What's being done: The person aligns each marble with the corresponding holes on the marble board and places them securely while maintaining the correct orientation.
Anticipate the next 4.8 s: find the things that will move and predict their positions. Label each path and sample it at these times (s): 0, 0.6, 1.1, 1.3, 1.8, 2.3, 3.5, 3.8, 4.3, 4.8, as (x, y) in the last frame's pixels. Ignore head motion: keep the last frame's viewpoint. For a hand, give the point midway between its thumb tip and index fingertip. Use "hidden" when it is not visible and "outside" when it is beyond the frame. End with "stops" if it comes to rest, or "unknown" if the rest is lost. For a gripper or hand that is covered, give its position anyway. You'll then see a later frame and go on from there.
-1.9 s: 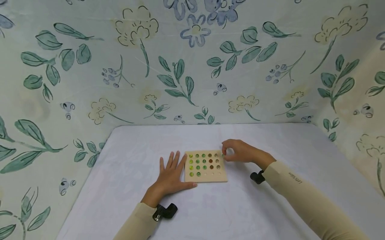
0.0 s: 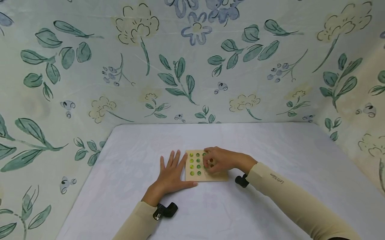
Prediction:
right hand: (210, 171) (209, 173) (210, 172) (210, 170) (217, 161) (227, 156) (246, 157) stops

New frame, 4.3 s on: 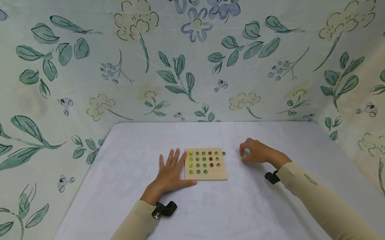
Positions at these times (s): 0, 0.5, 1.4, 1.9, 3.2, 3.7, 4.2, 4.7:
yellow glass marble: (242, 157) (243, 158) (238, 158) (227, 162) (213, 170) stops
right hand: (246, 159) (247, 159) (241, 159) (231, 164) (217, 171) (216, 173) (216, 174) (218, 167)

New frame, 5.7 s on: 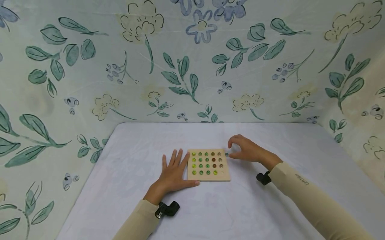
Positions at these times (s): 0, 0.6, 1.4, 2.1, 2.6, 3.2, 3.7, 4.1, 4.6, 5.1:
dark teal glass marble: (227, 154) (227, 154) (227, 155) (228, 155) (228, 153) (222, 159) (221, 166) (222, 169) (222, 171) (222, 172)
right hand: (232, 153) (231, 155) (230, 158) (231, 158) (231, 156) (226, 161) (227, 168) (228, 170) (227, 173) (227, 173)

